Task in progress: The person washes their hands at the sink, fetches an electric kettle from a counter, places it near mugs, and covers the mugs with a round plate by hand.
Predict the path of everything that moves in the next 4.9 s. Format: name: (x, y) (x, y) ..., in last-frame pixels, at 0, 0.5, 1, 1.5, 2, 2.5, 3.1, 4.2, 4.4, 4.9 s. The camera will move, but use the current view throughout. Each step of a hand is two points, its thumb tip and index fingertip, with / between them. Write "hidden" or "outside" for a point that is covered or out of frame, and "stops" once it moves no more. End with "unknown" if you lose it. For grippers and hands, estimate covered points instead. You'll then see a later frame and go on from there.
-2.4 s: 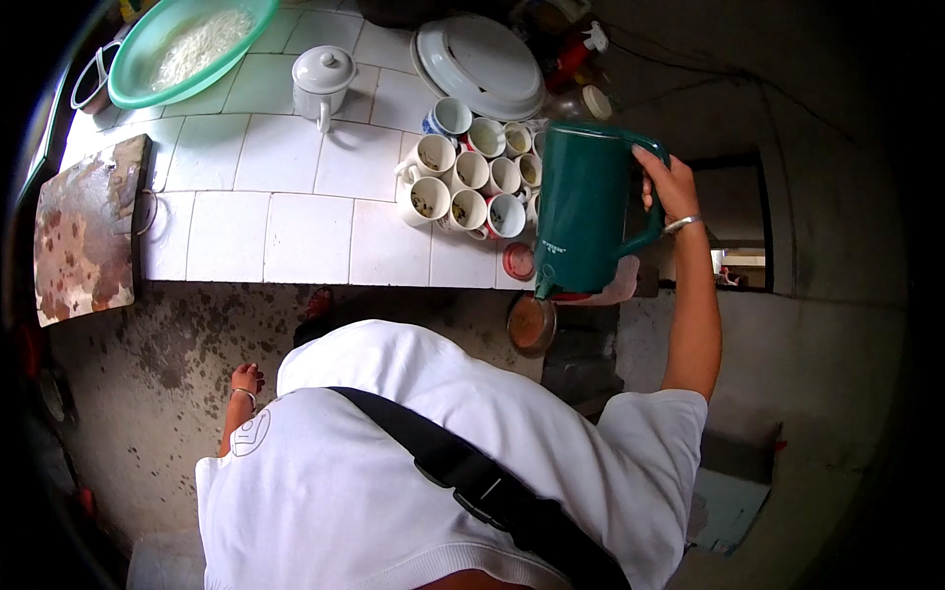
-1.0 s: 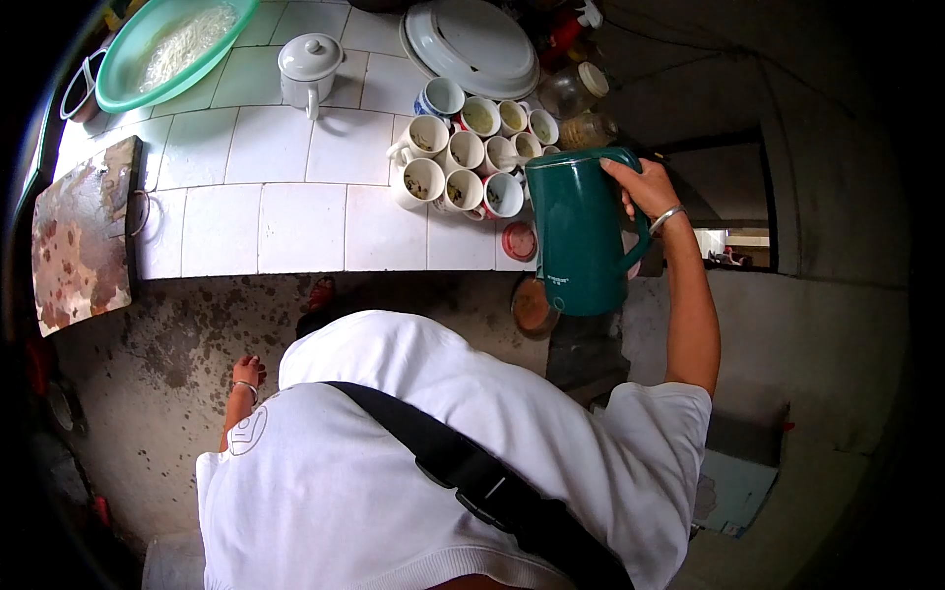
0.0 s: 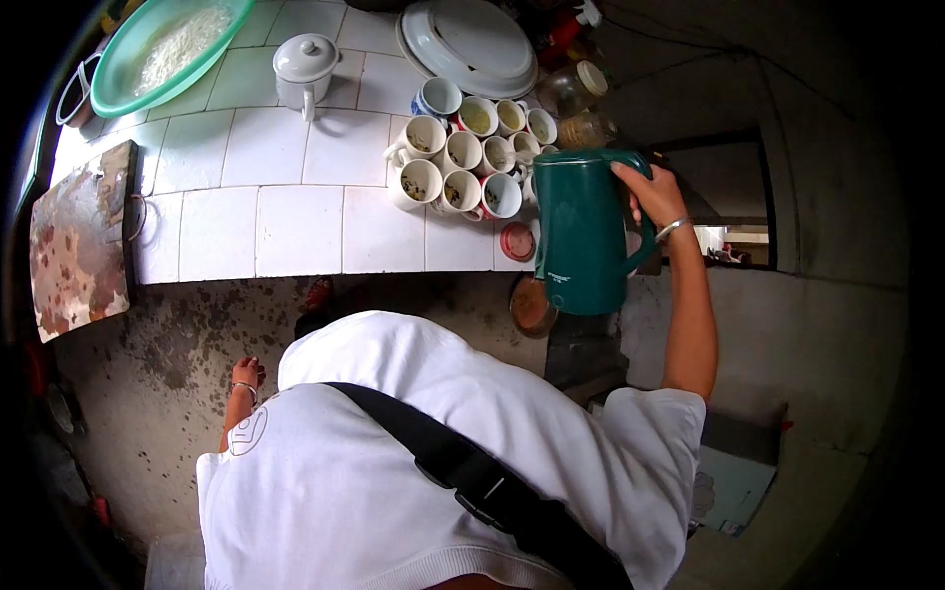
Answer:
dark green electric kettle: (582, 230) (592, 229) (574, 264) (574, 275) (580, 276) (583, 272) (584, 271) (562, 228) (549, 218) (547, 206)
right hand: (620, 166)/(630, 186) (660, 219)/(662, 231) (617, 221)/(625, 237) (603, 221)/(617, 235) (609, 219)/(622, 234) (606, 212)/(622, 228) (608, 212)/(623, 225) (617, 187)/(624, 203) (586, 157)/(600, 176) (557, 131)/(582, 147)

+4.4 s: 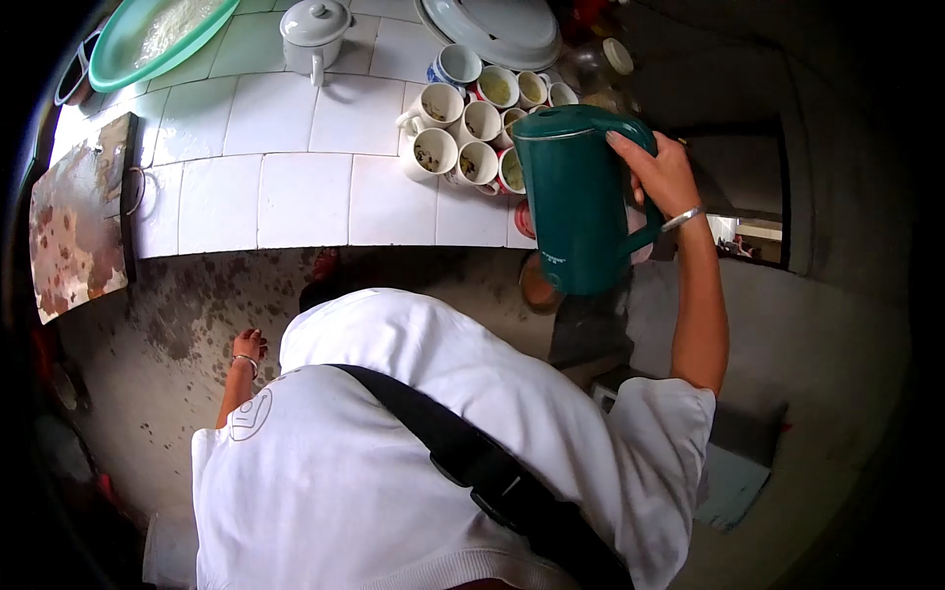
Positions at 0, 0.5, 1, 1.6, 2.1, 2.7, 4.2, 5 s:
dark green electric kettle: (573, 199) (571, 186) (583, 182) (588, 182) (587, 187) hidden (633, 229) (631, 153)
right hand: (618, 138)/(630, 159) (587, 107)/(612, 126) (591, 100)/(615, 121) (596, 98)/(621, 117) (613, 108)/(634, 130) unknown

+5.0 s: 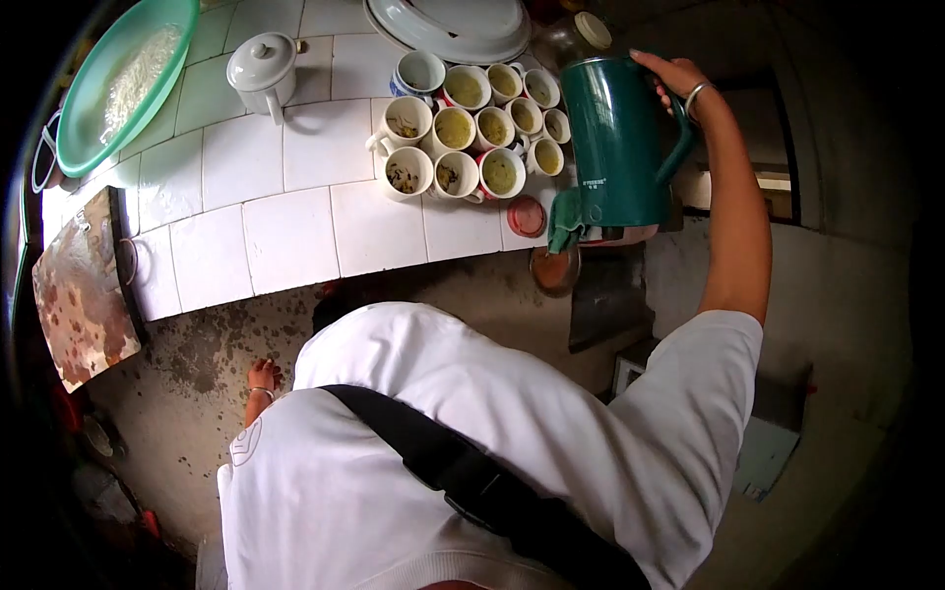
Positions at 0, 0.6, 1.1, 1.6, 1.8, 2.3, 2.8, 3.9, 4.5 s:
dark green electric kettle: (616, 143) (625, 139) (641, 158) (640, 196) (634, 199) (627, 190) (634, 184) (614, 198) (605, 177)
left hand: (267, 357)/(269, 357) (266, 348)/(269, 347) (262, 336)/(264, 333) (262, 338)/(265, 337) (263, 338)/(265, 337) (266, 346)/(269, 346) (266, 345)/(269, 344) (264, 340)/(266, 337) (272, 358)/(273, 356)
right hand: (634, 54)/(660, 81) (651, 55)/(673, 85) (719, 117)/(720, 143) (702, 137)/(710, 163) (685, 130)/(698, 158) (652, 106)/(673, 135) (653, 100)/(676, 127) (664, 124)/(678, 150) (614, 81)/(641, 107)

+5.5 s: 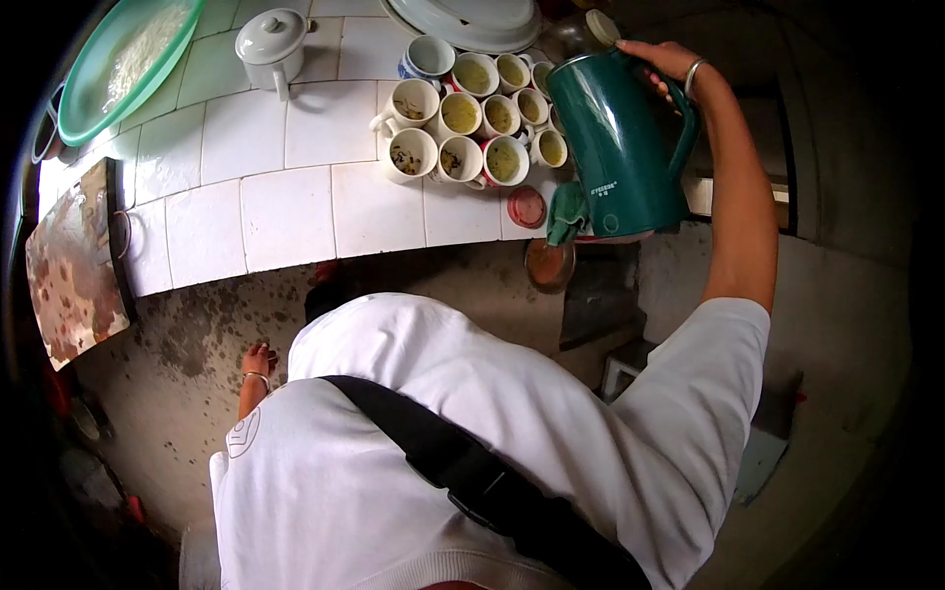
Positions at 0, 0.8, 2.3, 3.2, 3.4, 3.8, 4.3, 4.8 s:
dark green electric kettle: (616, 145) (616, 133) (559, 130) (374, 45) (317, 37) (303, 21) (295, 22) (300, 40)
white lidded mug: (272, 47) (272, 47) (272, 47) (256, 22) (245, 10) hidden hidden hidden
left hand: (264, 343)/(266, 341) (268, 350)/(272, 350) (269, 84)/(270, 87) (245, 50)/(254, 60) (245, 43)/(252, 51) (219, 58)/(227, 67) (226, 143)/(235, 138) (373, 167)/(372, 157)
right hand: (620, 44)/(650, 71) (594, 36)/(617, 52) (709, 180)/(694, 187) (477, 41)/(475, 56) (380, 13)/(393, 22) (344, 25)/(375, 24) (334, 61)/(364, 49) (550, 166)/(555, 160)

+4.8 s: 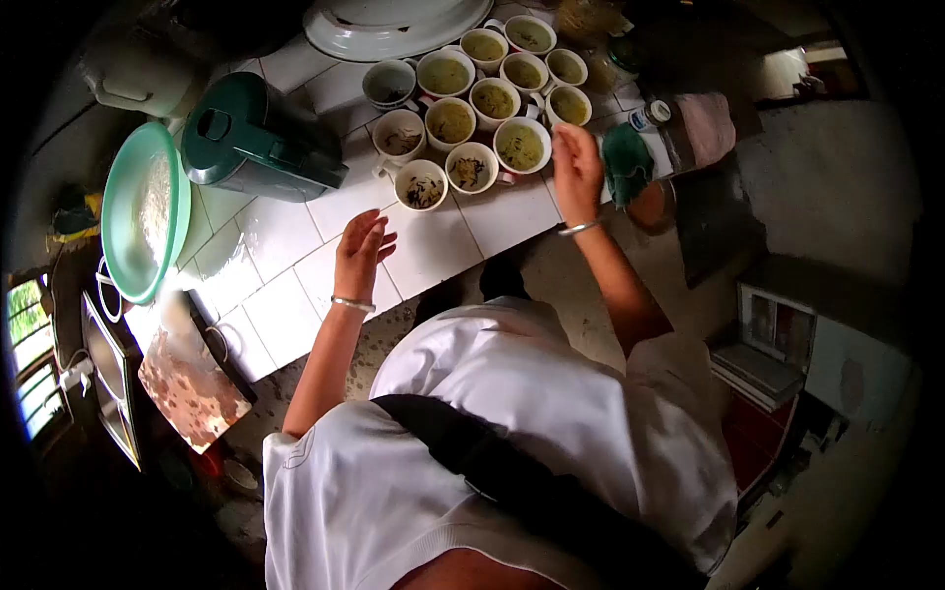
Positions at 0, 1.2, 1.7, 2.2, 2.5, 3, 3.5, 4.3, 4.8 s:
left hand: (378, 226)/(378, 213) (409, 194)/(398, 189) (473, 146)/(474, 129) (550, 123)/(545, 103) (563, 151)/(539, 113) (557, 160)/(552, 125) (544, 164)/(566, 139) (550, 96)/(541, 66) (557, 95)/(537, 61)
right hand: (556, 140)/(560, 129) (594, 119)/(590, 117) (558, 133)/(547, 136) (571, 141)/(570, 146) (576, 141)/(575, 146) stops

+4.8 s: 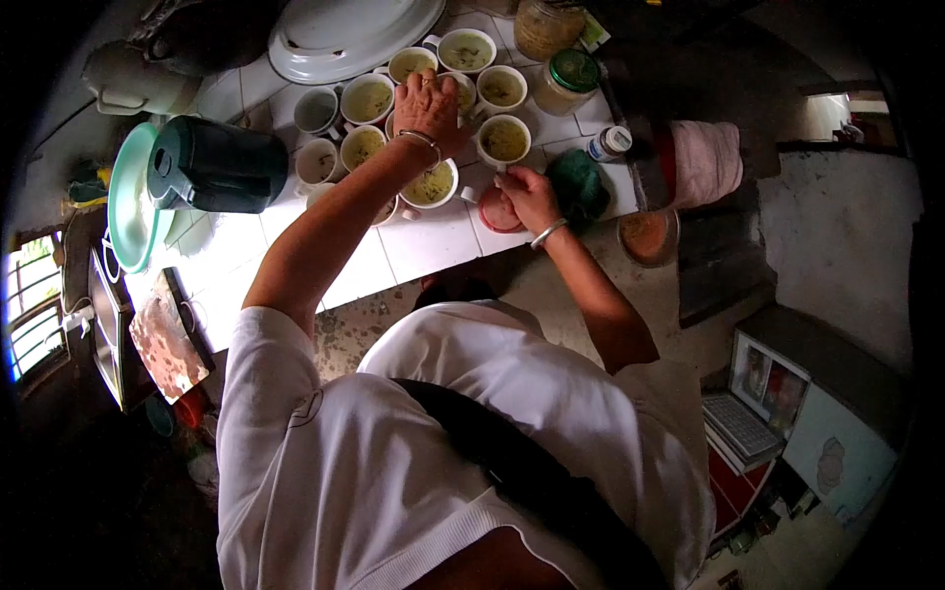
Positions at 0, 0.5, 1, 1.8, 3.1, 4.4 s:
small white mug: (503, 140) (503, 140) (482, 141) (470, 142) stops
left hand: (467, 123)/(447, 86) (442, 118)/(432, 88) (418, 124)/(404, 90) (291, 209)/(278, 204) (299, 208)/(307, 200) (302, 209)/(306, 202)
right hand: (499, 177)/(500, 177) (500, 178)/(499, 178) (490, 180)/(492, 173) (497, 163)/(497, 162) (494, 113)/(505, 65) (517, 102)/(482, 75)

